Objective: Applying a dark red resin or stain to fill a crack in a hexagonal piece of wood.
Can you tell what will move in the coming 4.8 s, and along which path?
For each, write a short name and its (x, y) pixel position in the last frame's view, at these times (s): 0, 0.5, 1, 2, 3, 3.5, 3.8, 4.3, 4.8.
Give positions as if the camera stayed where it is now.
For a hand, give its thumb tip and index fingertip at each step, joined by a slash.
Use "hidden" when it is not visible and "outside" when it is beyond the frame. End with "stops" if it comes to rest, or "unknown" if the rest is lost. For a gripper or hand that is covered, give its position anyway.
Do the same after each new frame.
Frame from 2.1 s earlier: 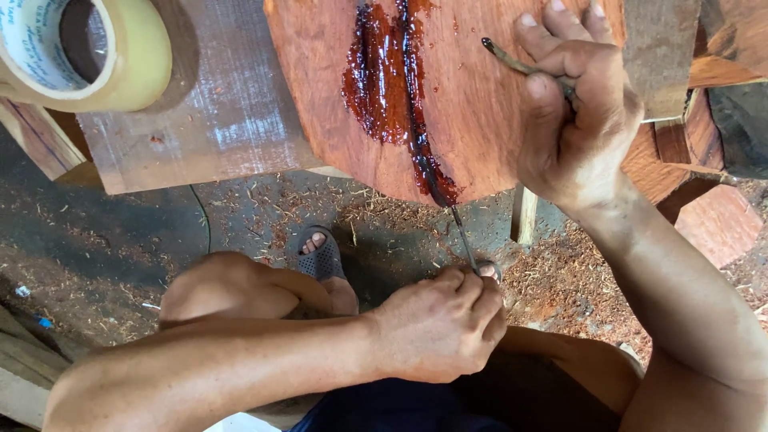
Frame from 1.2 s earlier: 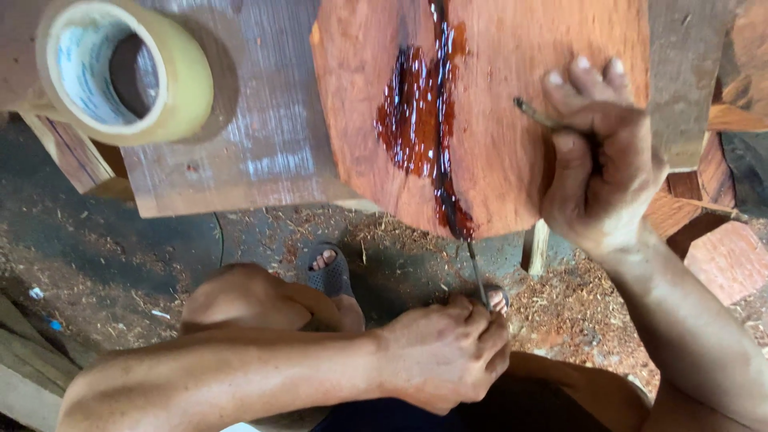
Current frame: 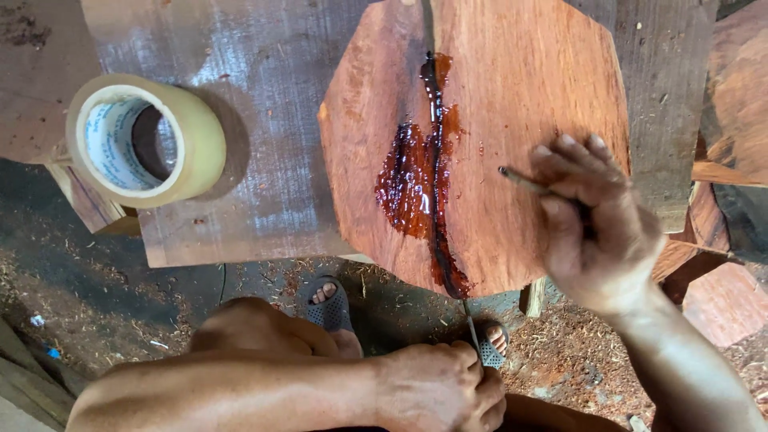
short brown stick with dark tip: (535, 187) (491, 68) (484, 92) (471, 181) (468, 242) (471, 256) (470, 252) (474, 260) (465, 255)
thin dark rod: (473, 331) (473, 328) (473, 323) (467, 312) (463, 300) (462, 298) (460, 293) stops
left hand: (464, 419)/(486, 389) outside/(480, 392) outside/(473, 402) outside/(466, 399) (458, 420)/(460, 385) (461, 412)/(460, 381) (462, 410)/(459, 380) (460, 404)/(454, 376) (458, 411)/(457, 379)
right hand: (559, 180)/(560, 173) (522, 72)/(526, 77) (516, 92)/(518, 88) (486, 181)/(491, 174) (483, 243)/(492, 240) (484, 259)/(498, 257) (483, 260)/(497, 258) (490, 267)/(501, 267) (480, 257)/(489, 259)

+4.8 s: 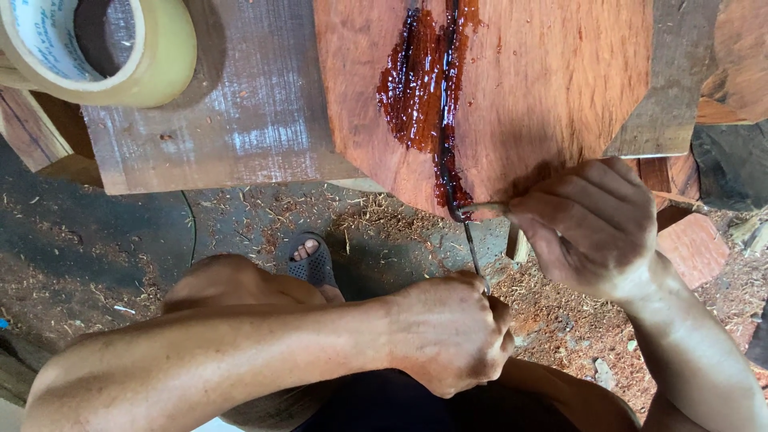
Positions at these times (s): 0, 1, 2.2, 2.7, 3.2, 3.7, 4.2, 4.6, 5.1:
short brown stick with dark tip: (494, 206) (485, 147) hidden outside outside (494, 8) (475, 60) (481, 61) (485, 61)
left hand: (475, 369)/(472, 338) (471, 369)/(466, 344) (469, 384)/(473, 352) (464, 380)/(472, 347) (469, 380)/(473, 348) (475, 377)/(473, 349) (475, 377)/(471, 351) stops
right hand: (511, 208)/(521, 210) (502, 149)/(515, 153) outside (657, 64)/(658, 66) unknown

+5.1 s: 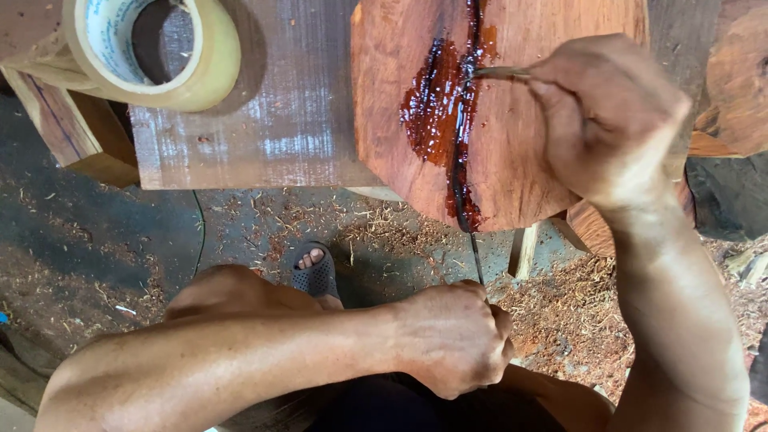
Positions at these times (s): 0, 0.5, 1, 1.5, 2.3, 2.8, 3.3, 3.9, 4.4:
short brown stick with dark tip: (509, 72) (498, 93) (499, 89) (499, 118) (491, 146) (495, 137) (500, 146) (506, 172) (522, 153)
left hand: (474, 370)/(473, 346) (472, 367)/(475, 342) (470, 365)/(475, 342) (468, 363)/(472, 339) (467, 363)/(473, 339) (463, 362)/(469, 339) (463, 365)/(470, 339) (459, 361)/(467, 340) (466, 359)/(471, 337)
right hand: (547, 72)/(538, 79) (534, 91)/(526, 98) (533, 93)/(527, 95) (540, 115)/(526, 125) (532, 145)/(517, 154) (535, 141)/(521, 145) (537, 142)/(525, 146) (540, 167)/(533, 176) (569, 147)/(562, 154)

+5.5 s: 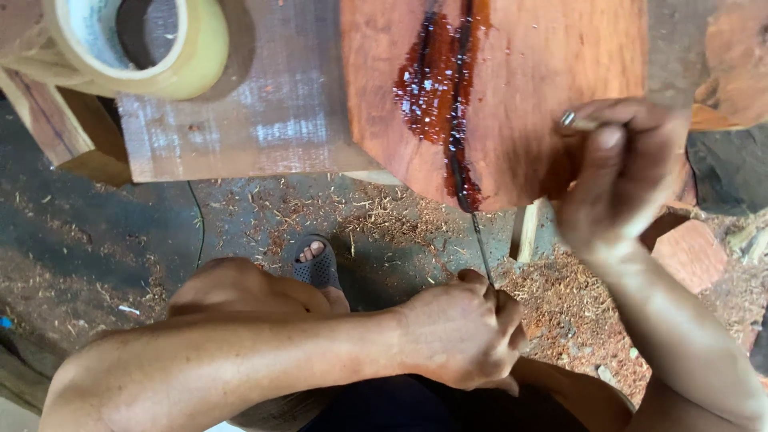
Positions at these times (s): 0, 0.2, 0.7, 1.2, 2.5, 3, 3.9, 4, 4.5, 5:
short brown stick with dark tip: (583, 122) (550, 160) (553, 165) (549, 172) (550, 175) (553, 168) (556, 159) (554, 154) hidden hidden
thin dark rod: (482, 250) (479, 253) (470, 256) (469, 263) (482, 262) (491, 257) (480, 296) (481, 295) (483, 298) (503, 301)
left hand: (513, 393)/(496, 324) (516, 379)/(491, 324) (475, 362)/(477, 333) (471, 364)/(463, 337) (507, 367)/(497, 335) (530, 368)/(527, 332) (488, 409)/(500, 377) (485, 405)/(495, 372) (460, 391)/(467, 353) (472, 399)/(496, 360)
right hand: (606, 120)/(598, 114) (576, 155)/(573, 138) (572, 175)/(580, 155) (569, 182)/(576, 160) (574, 185)/(573, 166) (578, 179)/(578, 161) (593, 167)/(577, 148) (593, 164)/(580, 144) unknown

